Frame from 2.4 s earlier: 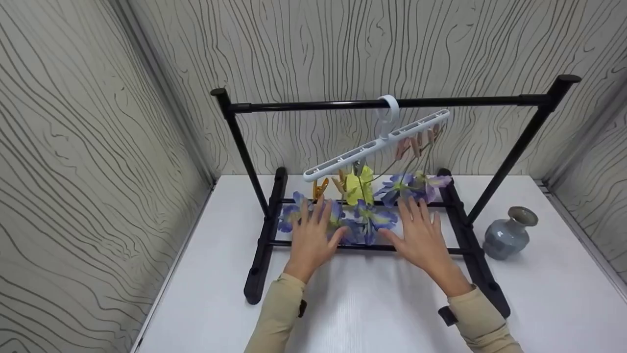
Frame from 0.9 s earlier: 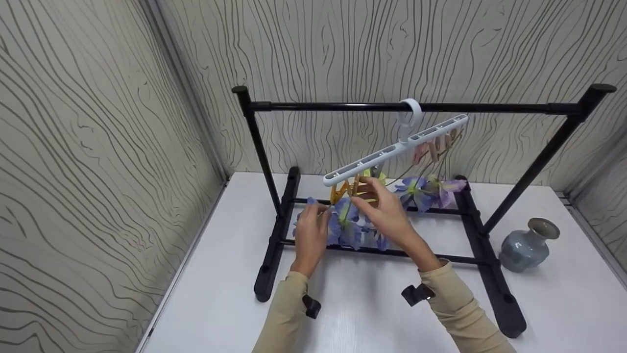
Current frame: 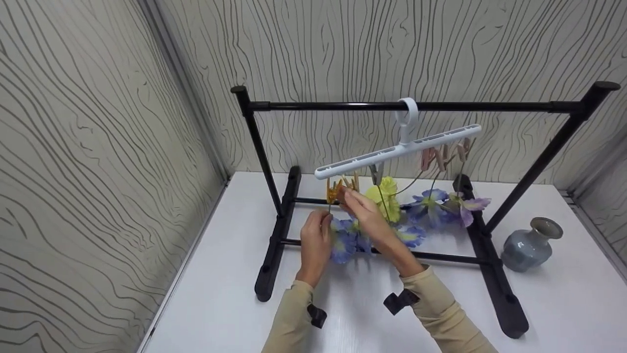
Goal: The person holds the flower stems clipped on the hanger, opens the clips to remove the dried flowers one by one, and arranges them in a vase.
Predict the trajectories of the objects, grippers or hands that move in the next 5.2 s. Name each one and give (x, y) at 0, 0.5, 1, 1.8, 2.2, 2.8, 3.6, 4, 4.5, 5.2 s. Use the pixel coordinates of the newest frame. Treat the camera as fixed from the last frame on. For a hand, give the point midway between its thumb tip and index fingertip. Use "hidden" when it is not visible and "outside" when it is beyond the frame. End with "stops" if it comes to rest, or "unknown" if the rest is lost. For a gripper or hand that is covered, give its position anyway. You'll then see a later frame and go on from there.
blue iris flower: (339, 240) (340, 255) (343, 259) (343, 261) (301, 238) (290, 224) (295, 214) (295, 205) (294, 200) (313, 165)
blue iris flower: (361, 235) (361, 235) (361, 235) (361, 235) (361, 235) (361, 235) (361, 235) (361, 235) (348, 214) (363, 211)
orange clip: (334, 191) (325, 166) stops
left hand: (339, 224) (337, 227) (345, 231) (348, 234) (343, 235) (335, 237) (350, 241) (345, 244) (350, 223) (358, 215)
right hand: (351, 197) (344, 183) (334, 196) (351, 192) (357, 218) (374, 240) (374, 243) (377, 236) (381, 232) (403, 219)

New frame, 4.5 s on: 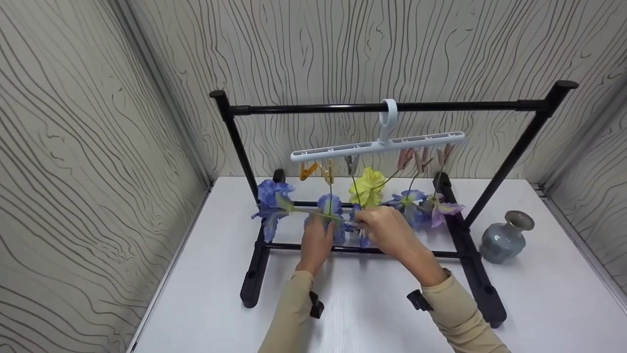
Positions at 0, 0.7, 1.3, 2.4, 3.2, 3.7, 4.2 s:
blue iris flower: (277, 203) (296, 168) (489, 82) outside (609, 188) (611, 177) (603, 202)
blue iris flower: (331, 215) (348, 211) (346, 217) (335, 227) (330, 237) stops
right hand: (365, 232) (385, 218) (456, 190) (544, 199) (568, 206) (552, 214) (558, 221)

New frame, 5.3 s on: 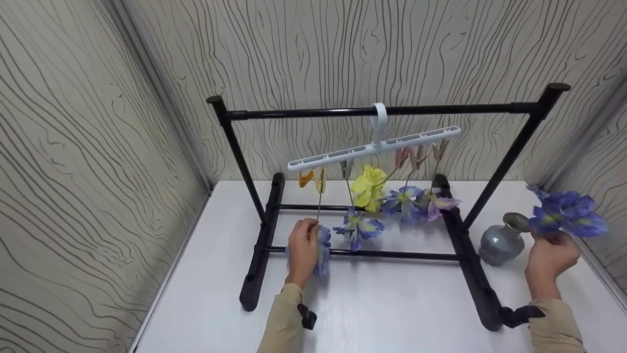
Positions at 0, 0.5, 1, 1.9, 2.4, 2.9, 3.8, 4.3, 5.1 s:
blue iris flower: (321, 247) (324, 249) (329, 257) (340, 264) (340, 269) (337, 276) (331, 279) (303, 269) (278, 242)
left hand: (327, 233) (328, 234) (332, 235) (342, 238) (343, 241) (342, 244) (334, 250) (323, 252) (322, 253)
right hand: (543, 234) (497, 244) (417, 224) (333, 184) (326, 180) (330, 177) (330, 176) (338, 187) (366, 251)

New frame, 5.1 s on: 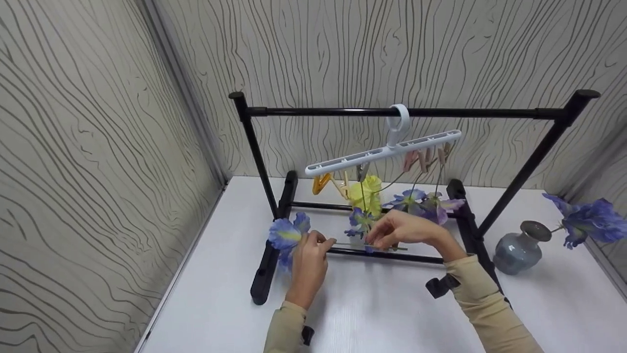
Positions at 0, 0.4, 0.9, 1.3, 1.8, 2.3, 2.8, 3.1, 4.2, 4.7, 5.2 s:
blue iris flower: (291, 238) (295, 234) (297, 230) (305, 228) (325, 207) (346, 197) (400, 159) (433, 146) (595, 117) outside outside
blue iris flower: (409, 203) (409, 203) (409, 203) (409, 203) (409, 203) (409, 203) (409, 203) (409, 203) (409, 203) (409, 203) (432, 209)
left hand: (334, 251) (338, 253) (339, 253) (348, 250) (357, 254) (355, 258) (354, 259) (355, 258) (414, 208) (422, 198) (428, 195)
right hand: (379, 252) (385, 267) (383, 274) (392, 273) (406, 267) (428, 266) (459, 257) (471, 254) (542, 232) (580, 232) (592, 245)

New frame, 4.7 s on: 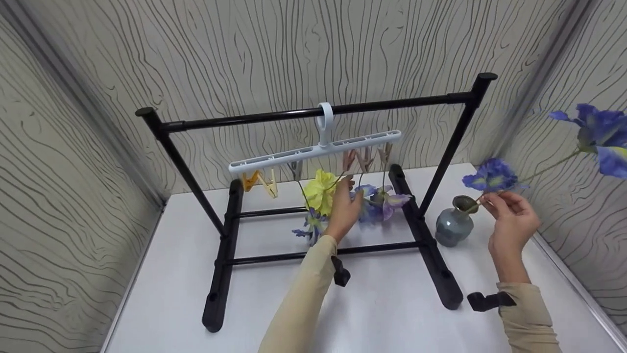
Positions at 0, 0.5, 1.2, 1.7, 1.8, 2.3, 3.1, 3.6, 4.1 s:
blue iris flower: (597, 137) (608, 188) (593, 189) (563, 190) (558, 192) (531, 188) stops
blue iris flower: (368, 203) (371, 204) (369, 223) (365, 228) (365, 229) (370, 234) (371, 261) (366, 271) (365, 279)
beige clip: (365, 161) (365, 161) (365, 161) (365, 161) (365, 161) (365, 161) (365, 161) (357, 185) (356, 185)
left hand: (364, 190) (369, 187) (374, 196) (371, 200) (371, 202) (373, 212) (375, 225) (375, 230) (375, 233)
right hand: (499, 201) (510, 210) (501, 209) (486, 213) (486, 215) (439, 221) (380, 194) (368, 179) (369, 178)

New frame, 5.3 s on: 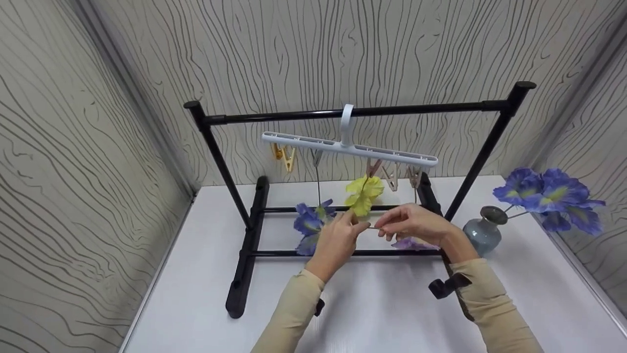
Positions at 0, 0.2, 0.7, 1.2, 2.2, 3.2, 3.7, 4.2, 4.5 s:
blue iris flower: (313, 230) (314, 215) (320, 204) (336, 173) (456, 120) (625, 186) outside (621, 220) (620, 217)
purple iris flower: (411, 243) (411, 243) (411, 243) (411, 243) (411, 243) (420, 256) (412, 264) stops
left hand: (370, 235) (373, 237) (376, 238) (380, 241) (415, 222) (424, 231) (418, 233) stops
right hand: (387, 238) (393, 250) (401, 262) (411, 250) (462, 220) (514, 216) (523, 222) stops

